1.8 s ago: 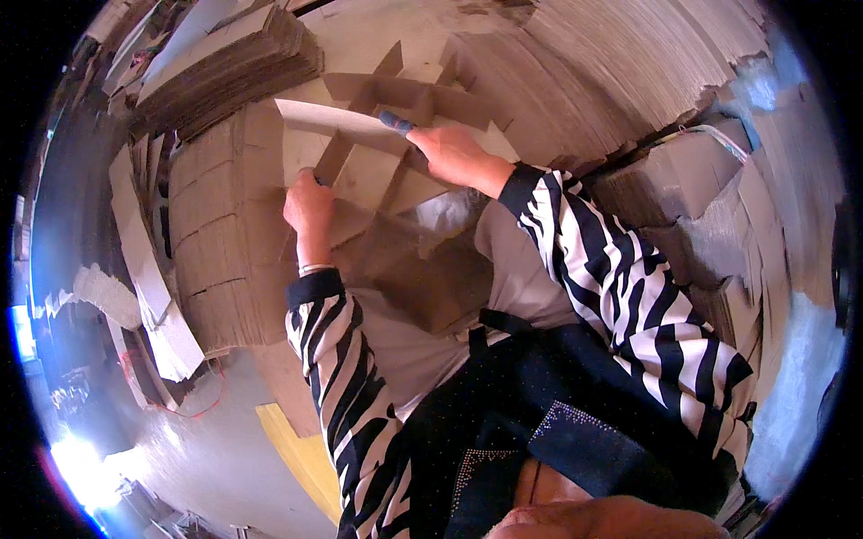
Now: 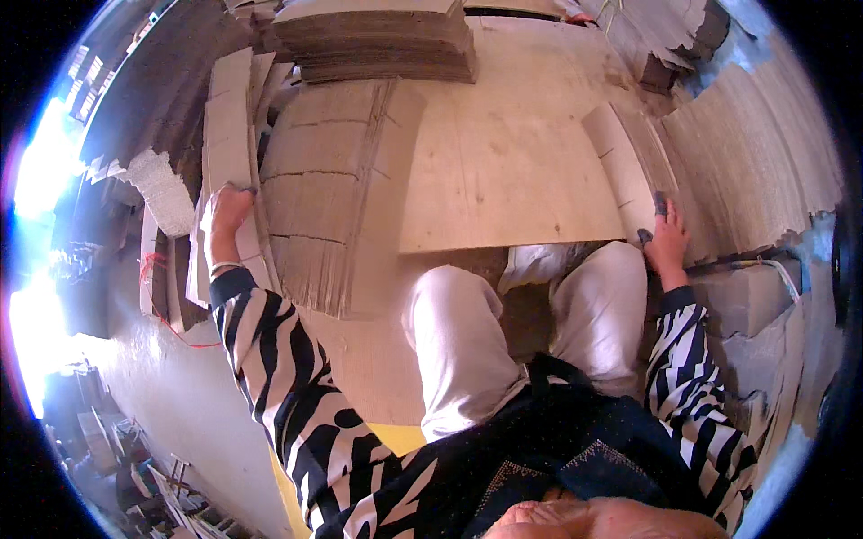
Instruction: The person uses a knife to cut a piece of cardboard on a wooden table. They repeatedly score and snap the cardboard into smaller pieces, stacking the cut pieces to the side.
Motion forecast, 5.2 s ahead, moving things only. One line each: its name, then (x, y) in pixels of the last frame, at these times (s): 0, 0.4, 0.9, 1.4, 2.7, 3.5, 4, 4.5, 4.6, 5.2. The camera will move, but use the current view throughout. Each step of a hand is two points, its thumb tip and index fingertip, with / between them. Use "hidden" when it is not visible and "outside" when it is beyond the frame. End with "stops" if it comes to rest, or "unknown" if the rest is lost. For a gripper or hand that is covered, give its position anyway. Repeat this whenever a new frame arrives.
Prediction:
cardboard divider grid: (229, 168) (228, 149) (235, 137) stops
short slotted cardboard strip: (631, 168) (646, 159) (651, 134) (532, 139) (500, 134) (535, 145) (532, 139) (577, 134) stops
long slotted cardboard strip: hidden hidden (404, 188) (417, 162) (506, 202) (517, 208) (511, 203) (525, 199) (508, 202) (508, 202)
long slotted cardboard strip: hidden hidden hidden hidden (381, 172) (459, 175) (459, 166) (506, 169) (506, 169) (466, 164)
short slotted cardboard strip: hidden hidden hidden hidden hidden hidden hidden hidden (629, 166) (625, 131)
left hand: (261, 195)/(239, 179) (230, 194)/(224, 165) (373, 167)/(358, 148) (412, 168)/(409, 162) (400, 177)/(395, 166) (435, 165)/(443, 163) (444, 163)/(448, 150) (452, 167)/(443, 132) (418, 206)/(396, 179) (423, 210)/(423, 202)
right hand: (658, 240)/(667, 214) (685, 226)/(692, 215) (688, 194)/(693, 191) (572, 185)/(567, 174) (546, 182)/(534, 168) (554, 183)/(545, 174) (554, 179)/(538, 163) (573, 165)/(567, 151) (584, 162)/(584, 146) (658, 188)/(661, 178)

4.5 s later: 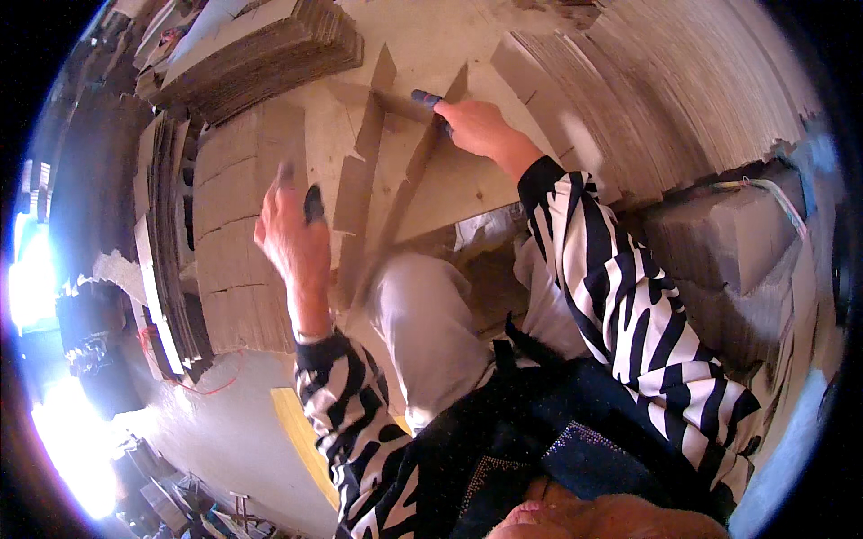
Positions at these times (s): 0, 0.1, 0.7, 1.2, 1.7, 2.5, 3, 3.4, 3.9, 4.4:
long slotted cardboard strip: (409, 186) (390, 197) (390, 197) (390, 197) (373, 224) (419, 186) stops
long slotted cardboard strip: (359, 172) (359, 172) (339, 174) (321, 207) (313, 208) (350, 156) (361, 140) (344, 158) (350, 166) (347, 165)
short slotted cardboard strip: hidden (520, 101) (490, 68) (356, 186) (339, 190) (365, 205) (380, 223) stops
short slotted cardboard strip: hidden hidden hidden hidden hidden (538, 107) (538, 107) (397, 69) (390, 135) (385, 136)
left hand: (307, 198)/(283, 170) (290, 251)/(263, 233) (317, 237)/(315, 228) (313, 231)/(310, 227) (363, 249)/(361, 242) (324, 229)/(316, 205) (316, 193)/(298, 184) (333, 192)/(329, 186) stops
right hand: (454, 125)/(443, 113) (464, 118)/(460, 100) (553, 118)/(555, 105) (417, 173)/(396, 153) (393, 179)/(378, 168) (446, 221)/(416, 211) (577, 160)/(583, 127) (507, 109)/(504, 94) (470, 148)/(448, 132) (467, 159)/(439, 146)

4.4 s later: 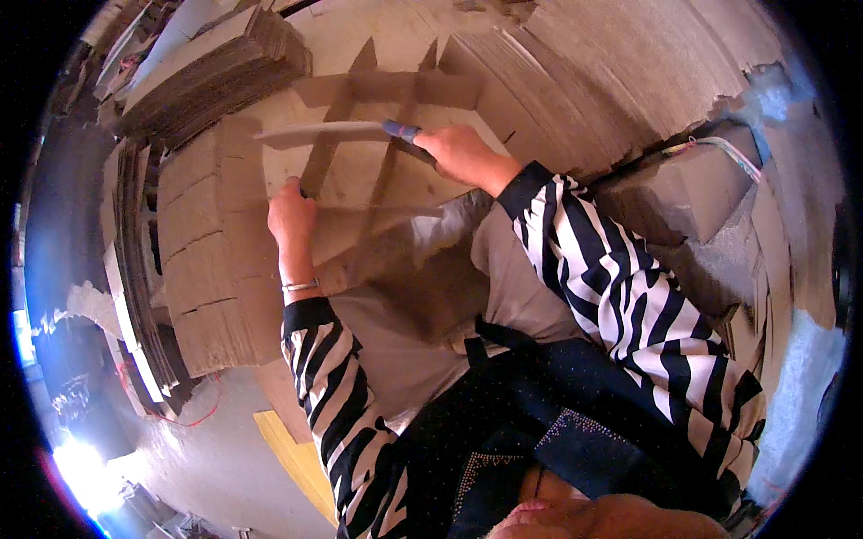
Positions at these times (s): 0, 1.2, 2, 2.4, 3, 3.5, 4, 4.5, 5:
short slotted cardboard strip: (388, 88) (301, 56) hidden hidden hidden hidden hidden hidden hidden
long slotted cardboard strip: (384, 172) (281, 178) (125, 264) hidden hidden hidden hidden hidden hidden
long slotted cardboard strip: (320, 162) (278, 169) (122, 265) hidden hidden hidden hidden hidden hidden
short slotted cardboard strip: hidden (505, 92) (494, 69) (385, 99) (335, 114) (359, 119) (327, 112) (368, 130) (382, 118)
long slotted cardboard strip: hidden hidden (274, 211) (256, 190) (354, 177) (380, 195) (369, 183) (384, 187) (383, 186)
long slotted cardboard strip: hidden hidden hidden hidden (254, 209) (254, 209) (304, 192) (322, 182) (299, 201)
left hand: (306, 193)/(301, 184) (265, 209)/(251, 170) (156, 268)/(140, 253) (250, 189)/(237, 180) (339, 184)/(347, 178) (265, 187)/(245, 176) (303, 184)/(303, 177) (306, 166)/(308, 157) (281, 282)/(246, 260)
right hand: (438, 150)/(410, 138) (544, 145)/(550, 114) (536, 119)/(532, 93) (441, 140)/(428, 128) (400, 142)/(378, 132) (421, 150)/(409, 136) (404, 148)/(382, 139) (415, 157)/(393, 147) (491, 121)/(489, 77)

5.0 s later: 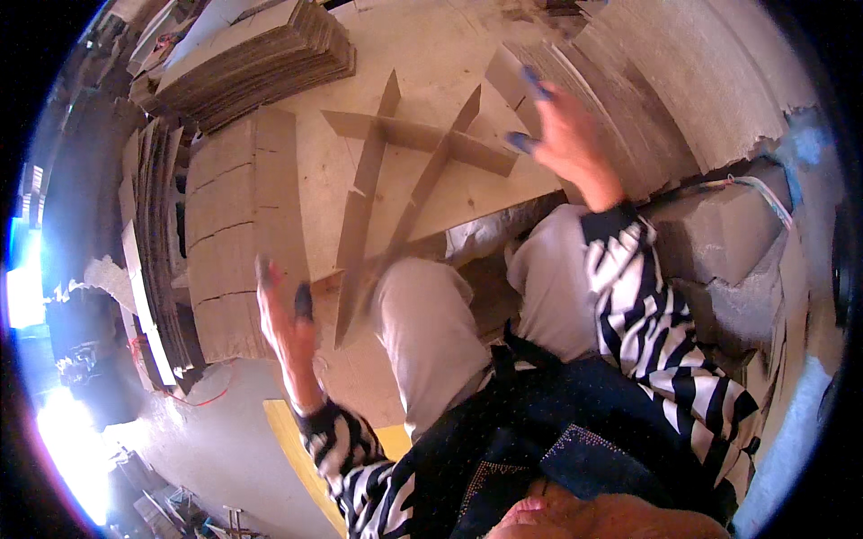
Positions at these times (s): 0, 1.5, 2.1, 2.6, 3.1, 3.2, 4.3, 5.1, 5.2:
long slotted cardboard strip: (418, 195) (384, 236) (420, 201) (459, 206) stops
long slotted cardboard strip: (360, 195) (360, 195) (360, 195) (354, 174) (375, 148) (375, 148) (364, 161) stops
short slotted cardboard strip: (523, 108) (357, 198) (359, 207) (373, 206) (394, 232) stops
short slotted cardboard strip: hidden hidden hidden hidden hidden (558, 113) (409, 137) stops
left hand: (307, 285)/(273, 260) (366, 249)/(363, 237) (376, 247)/(379, 233) (321, 216)/(317, 194) (327, 210)/(312, 185) (339, 200)/(321, 176) (346, 195)/(339, 177) (351, 192)/(344, 179) (352, 191)/(349, 177)
right hand: (531, 138)/(533, 94) (415, 206)/(398, 192) (449, 231)/(428, 221) (460, 241)/(445, 230) (526, 177)/(536, 135) (568, 170)/(579, 127) (490, 164)/(479, 153) (500, 175)/(479, 160) (495, 173)/(475, 158)

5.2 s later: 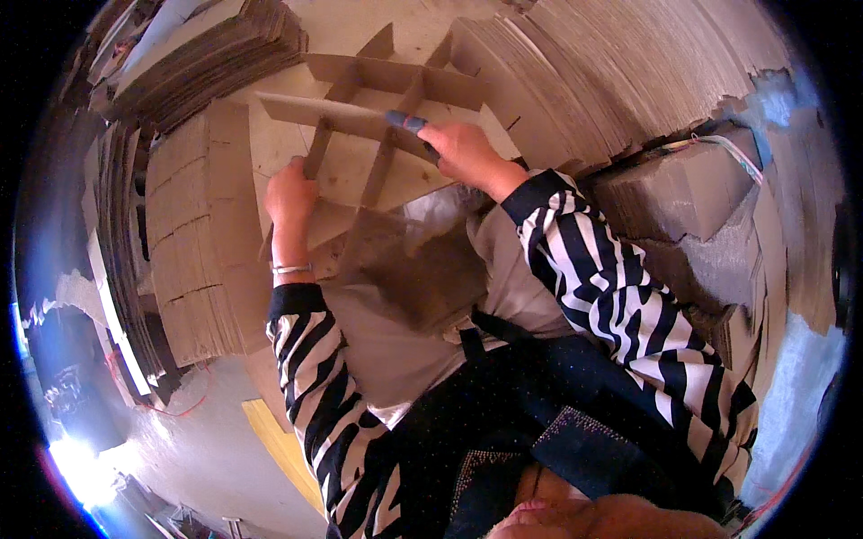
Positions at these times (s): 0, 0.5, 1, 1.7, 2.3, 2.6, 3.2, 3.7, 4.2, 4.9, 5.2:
short slotted cardboard strip: (394, 77) (394, 77) (313, 66) hidden hidden hidden hidden hidden hidden hidden hidden
long slotted cardboard strip: (379, 168) (379, 168) (272, 221) (97, 290) hidden hidden hidden hidden hidden hidden hidden
long slotted cardboard strip: (317, 148) (312, 164) (296, 188) (102, 281) hidden hidden hidden hidden hidden hidden hidden
short slotted cardboard strip: hidden hidden (484, 85) (520, 46) (352, 109) (281, 111) (300, 122) (317, 136) (285, 123) (299, 118) (326, 128)
long slotted cardboard strip: hidden hidden hidden (247, 216) (247, 186) (292, 196) (342, 187) (352, 197) (343, 168) (349, 167) (355, 173)
long slotted cardboard strip: hidden hidden hidden hidden hidden hidden hidden (231, 214) (253, 195) (296, 172) (296, 173)
left hand: (303, 181)/(299, 168) (280, 193)/(262, 195) (292, 222)/(267, 169) (128, 306)/(116, 286) (242, 184)/(233, 172) (286, 182)/(290, 177) (332, 188)/(333, 183) (284, 169)/(268, 159) (259, 189)/(254, 186) (292, 170)/(293, 170) (283, 175)/(288, 173)
right hand: (444, 149)/(422, 135) (424, 154)/(417, 138) (517, 129)/(528, 88) (594, 99)/(595, 89) (422, 138)/(413, 129) (385, 142)/(368, 131) (389, 137)/(369, 129) (410, 150)/(391, 139) (386, 141)/(372, 136) (380, 138)/(365, 134) (384, 145)/(369, 140)

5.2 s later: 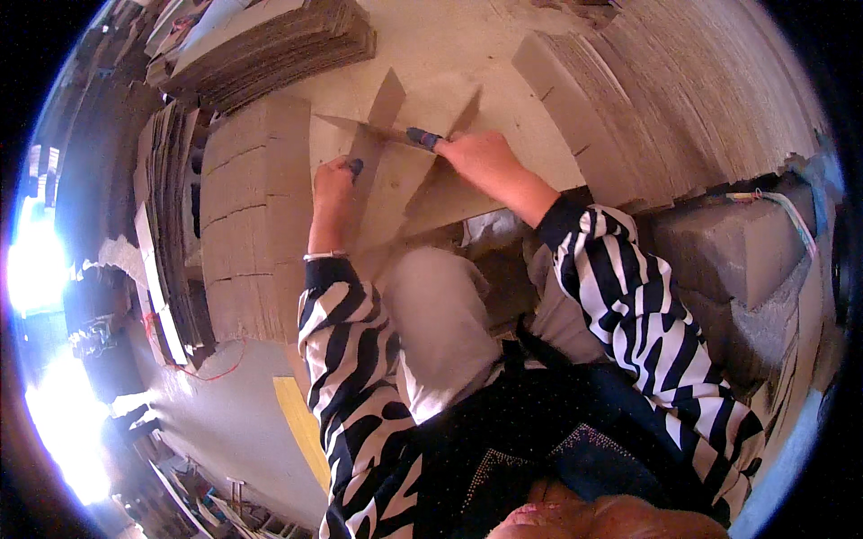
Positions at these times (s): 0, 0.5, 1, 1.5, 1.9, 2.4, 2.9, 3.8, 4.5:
short slotted cardboard strip: (398, 136) (459, 94) stops
long slotted cardboard strip: (425, 189) (413, 190) (413, 190) (413, 190) (413, 190) (445, 168) (452, 191) stops
long slotted cardboard strip: (361, 168) (376, 173) (365, 167) (350, 190) (359, 144) (359, 144) (370, 139) (380, 146) (368, 157)
short slotted cardboard strip: hidden (559, 102) (473, 75) (382, 168) (372, 168) (380, 169) (392, 173) (397, 222) (397, 222)
short slotted cardboard strip: hidden hidden hidden hidden hidden hidden (578, 121) (560, 69) (411, 127)
left hand: (348, 169)/(353, 166) (315, 277)/(289, 254) (350, 226)/(348, 210) (335, 206)/(333, 200) (362, 204)/(355, 193) (401, 216)/(400, 209) (344, 207)/(342, 193) (345, 188)/(339, 178) (353, 186)/(348, 178)
right hand: (454, 155)/(439, 147) (560, 134)/(570, 95) (544, 131)/(549, 110) (459, 187)/(430, 157) (457, 200)/(420, 182) (466, 218)/(433, 195) (470, 213)/(439, 195) (592, 120)/(590, 99) (495, 154)/(472, 134)

